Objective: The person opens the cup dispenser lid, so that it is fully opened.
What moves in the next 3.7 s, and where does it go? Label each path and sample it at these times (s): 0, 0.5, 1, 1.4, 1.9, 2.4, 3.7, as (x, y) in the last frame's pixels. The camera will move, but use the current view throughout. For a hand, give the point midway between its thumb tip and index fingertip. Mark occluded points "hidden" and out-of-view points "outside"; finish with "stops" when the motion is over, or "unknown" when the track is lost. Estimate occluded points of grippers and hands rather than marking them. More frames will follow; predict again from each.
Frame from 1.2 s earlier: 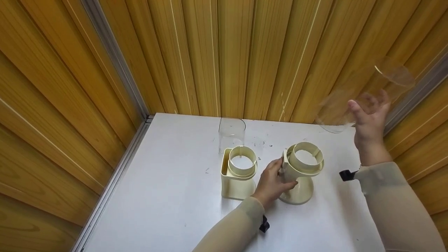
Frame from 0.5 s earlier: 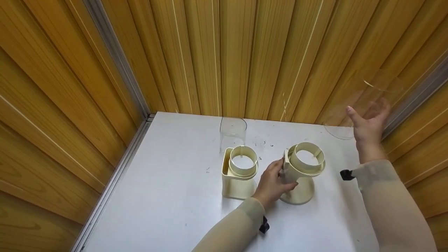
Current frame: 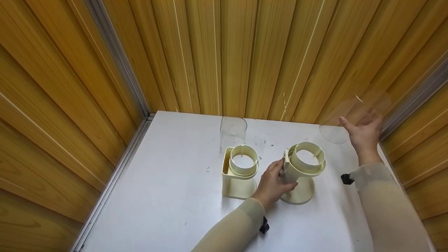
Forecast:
large clear plastic cylindrical cover: (354, 114) (347, 121) (339, 128) (335, 130) stops
left hand: (294, 172) (294, 173) (294, 174) (294, 174) (294, 175) (293, 176) (302, 160)
right hand: (362, 115) (354, 123) (346, 130) (343, 131) (341, 133) (341, 133) (362, 120)

